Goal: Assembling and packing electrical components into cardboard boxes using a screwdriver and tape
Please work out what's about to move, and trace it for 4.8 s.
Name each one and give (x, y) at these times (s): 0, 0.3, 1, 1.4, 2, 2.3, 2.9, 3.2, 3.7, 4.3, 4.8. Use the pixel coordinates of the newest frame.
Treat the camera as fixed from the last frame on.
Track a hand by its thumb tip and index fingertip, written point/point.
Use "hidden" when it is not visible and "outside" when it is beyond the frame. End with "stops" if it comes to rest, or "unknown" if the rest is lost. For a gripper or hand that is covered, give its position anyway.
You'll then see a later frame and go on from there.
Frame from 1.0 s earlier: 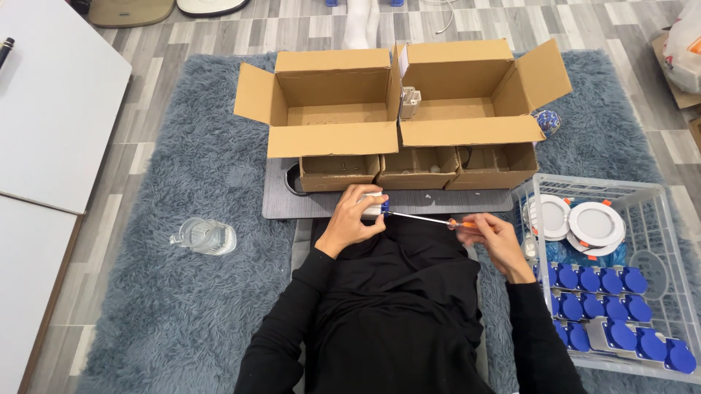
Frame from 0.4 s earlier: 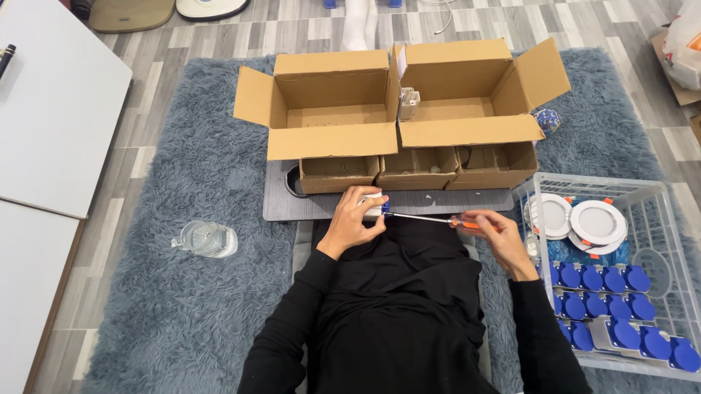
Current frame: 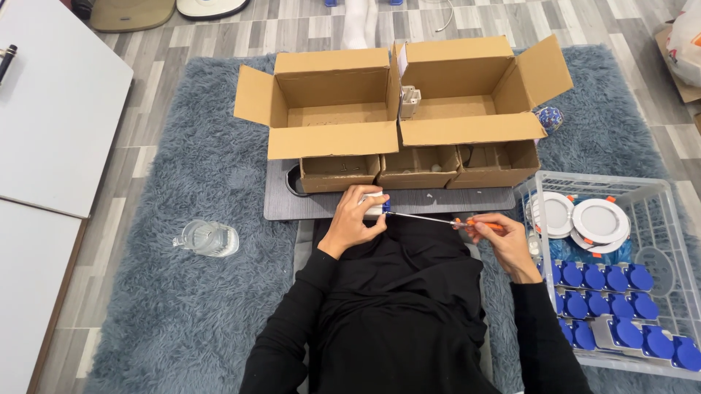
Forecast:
left hand: (384, 215)/(388, 199) (387, 214)/(388, 198) (358, 179)/(358, 179) (380, 210)/(376, 197) (377, 220)/(383, 198) (378, 222)/(386, 208) (387, 217)/(384, 213) stops
right hand: (476, 223)/(474, 217) (480, 226)/(478, 220) (495, 224)/(490, 218) (487, 226)/(485, 214) (493, 219)/(487, 212) (490, 221)/(483, 216) (486, 219)/(481, 214) (486, 219)/(480, 213) (485, 218)/(478, 213) (474, 228)/(474, 218) (474, 223)/(470, 217)

